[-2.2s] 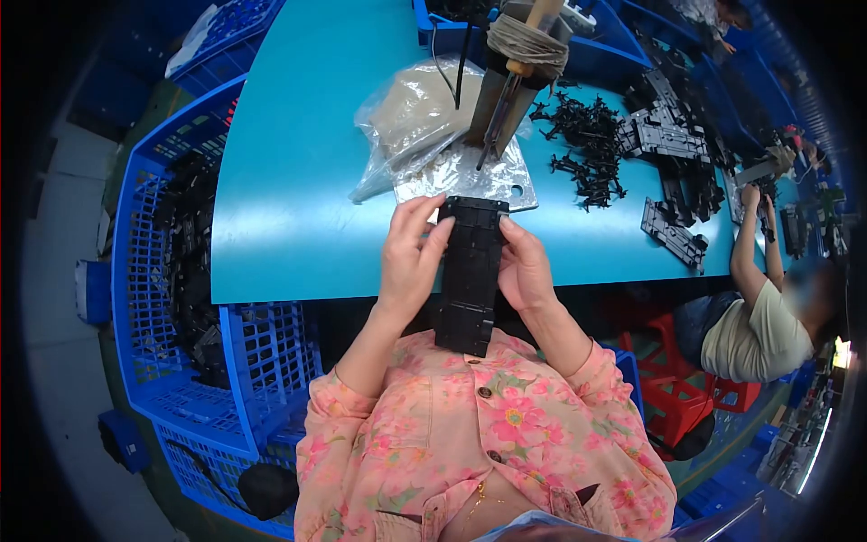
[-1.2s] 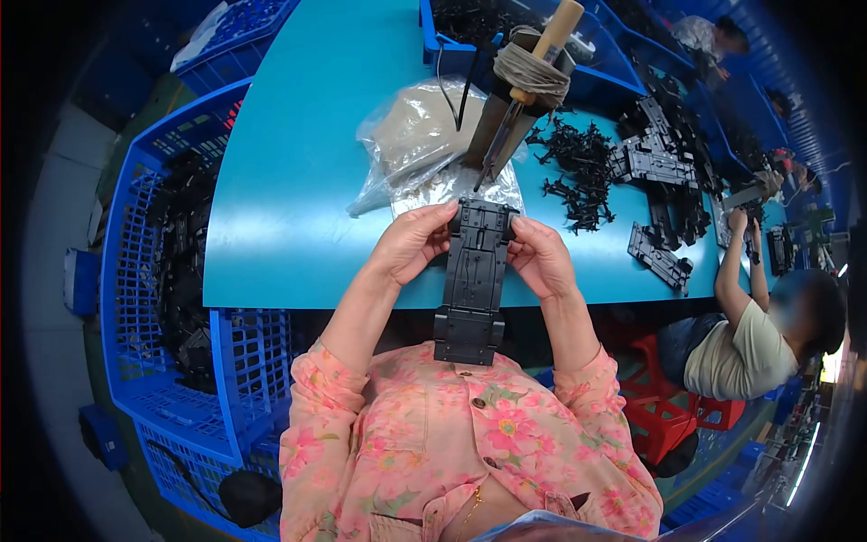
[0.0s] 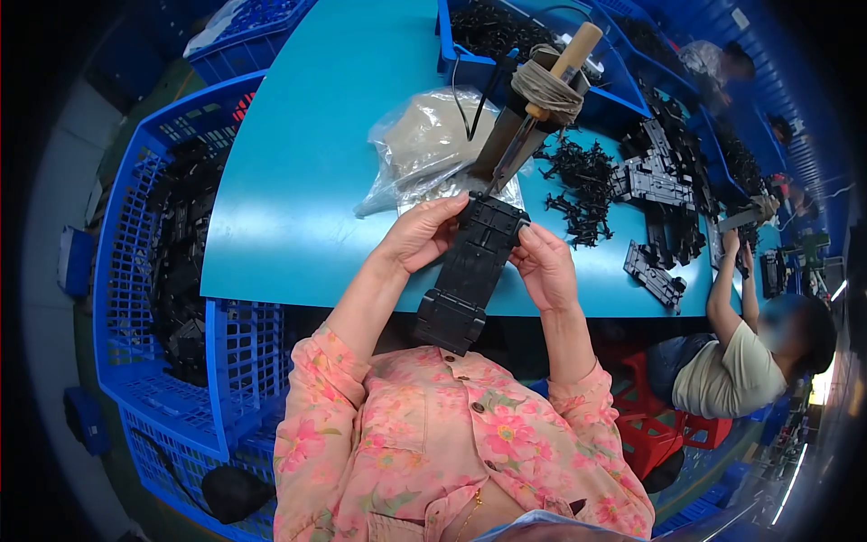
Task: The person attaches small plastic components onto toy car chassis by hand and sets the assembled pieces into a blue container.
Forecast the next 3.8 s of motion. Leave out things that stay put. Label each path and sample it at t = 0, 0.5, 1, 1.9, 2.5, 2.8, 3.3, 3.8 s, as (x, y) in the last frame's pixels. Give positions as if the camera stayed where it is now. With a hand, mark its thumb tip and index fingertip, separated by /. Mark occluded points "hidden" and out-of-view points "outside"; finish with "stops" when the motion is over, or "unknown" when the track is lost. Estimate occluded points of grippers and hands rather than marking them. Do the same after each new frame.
black plastic toy car chassis: (473, 270) (470, 272) (471, 272) (468, 272) (468, 273) (467, 273) (465, 276) (445, 264)
right hand: (526, 231)/(513, 227) (524, 233)/(512, 228) (526, 232)/(511, 228) (523, 234)/(510, 228) (522, 233)/(509, 230) (522, 233)/(511, 231) (521, 233)/(512, 232) (502, 220)/(486, 220)

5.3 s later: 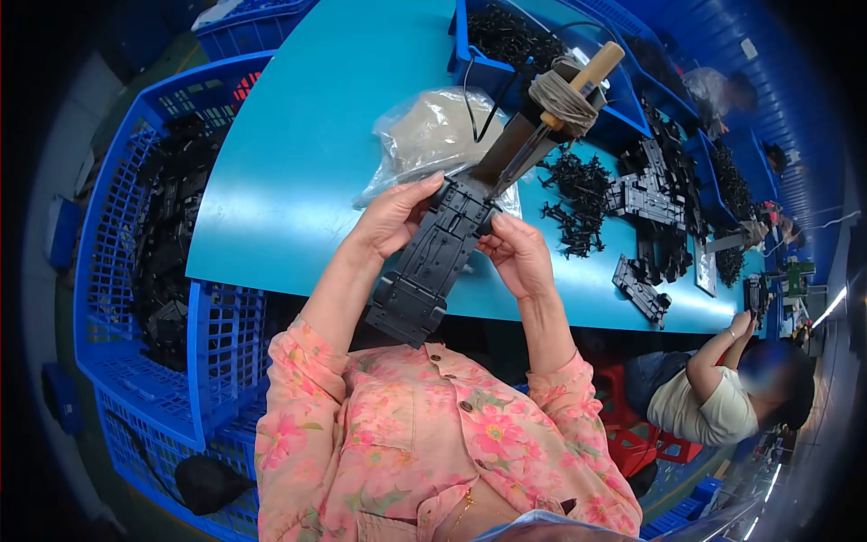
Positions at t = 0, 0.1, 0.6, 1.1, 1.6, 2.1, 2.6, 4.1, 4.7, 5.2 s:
black plastic toy car chassis: (435, 259) (435, 259) (435, 259) (435, 258) (436, 258) (436, 259) (459, 258) (473, 256) stops
left hand: (437, 174)/(450, 186) (437, 175)/(450, 186) (437, 174)/(449, 185) (437, 174)/(448, 186) (437, 174)/(448, 186) (438, 177)/(450, 187) (463, 179)/(460, 191) (485, 166)/(482, 184) stops

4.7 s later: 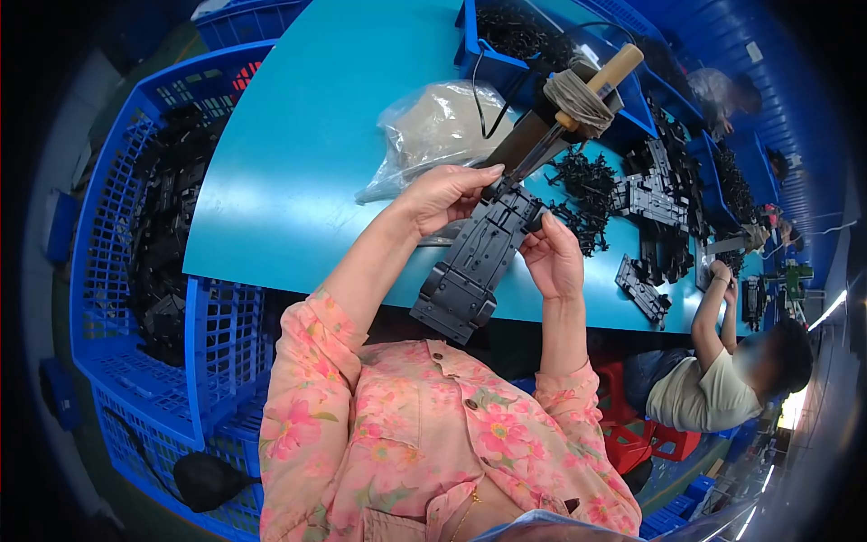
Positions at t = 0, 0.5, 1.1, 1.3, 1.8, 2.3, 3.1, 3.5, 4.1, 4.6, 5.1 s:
black plastic toy car chassis: (480, 256) (482, 254) (481, 253) (480, 253) (478, 253) (478, 252) (469, 248) (452, 233) stops
left hand: (499, 167)/(495, 182) (500, 167)/(496, 183) (500, 166)/(498, 184) (499, 166)/(500, 182) (499, 164)/(499, 183) (499, 166)/(500, 183) (487, 169)/(492, 183) (472, 154)/(477, 165) (469, 147)/(473, 160) stops
right hand: (550, 214)/(530, 207) (549, 214)/(532, 212) (552, 215)/(531, 208) (552, 215)/(533, 210) (551, 215)/(533, 209) (551, 217)/(535, 216) (539, 216)/(525, 216) (527, 203)/(511, 204) (528, 197)/(507, 196) stops

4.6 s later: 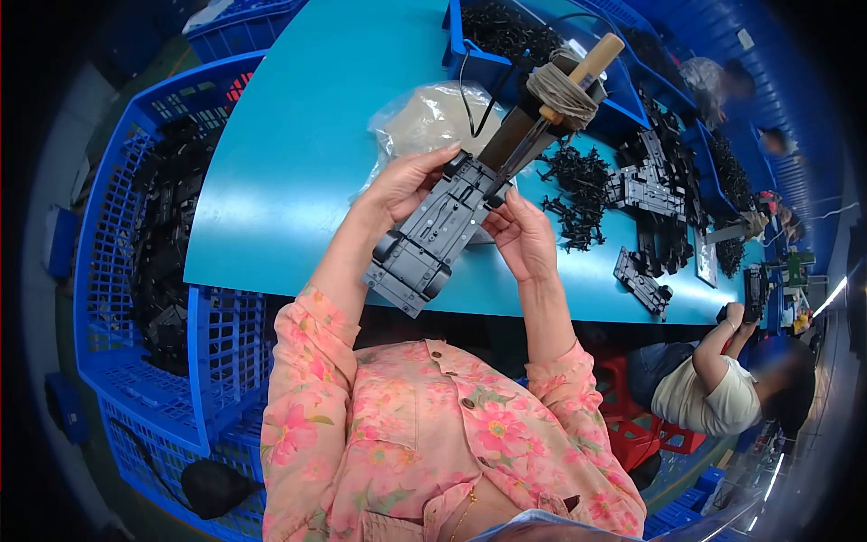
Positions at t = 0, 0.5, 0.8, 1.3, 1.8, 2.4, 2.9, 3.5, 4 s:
black plastic toy car chassis: (439, 229) (439, 229) (438, 229) (439, 229) (440, 229) (438, 229) (438, 227) (482, 297) hidden
left hand: (454, 145)/(460, 158) (454, 144)/(462, 158) (452, 144)/(462, 158) (453, 144)/(462, 158) (452, 145)/(461, 158) (453, 145)/(462, 159) (453, 146)/(462, 159) (417, 211)/(425, 217) (398, 237)/(402, 234)
right hand: (516, 191)/(496, 194) (517, 191)/(495, 192) (517, 190)/(496, 193) (517, 192)/(493, 189) (514, 192)/(494, 188) (515, 193)/(495, 187) (516, 193)/(494, 187) (537, 253)/(524, 256) (699, 240)/(694, 232)

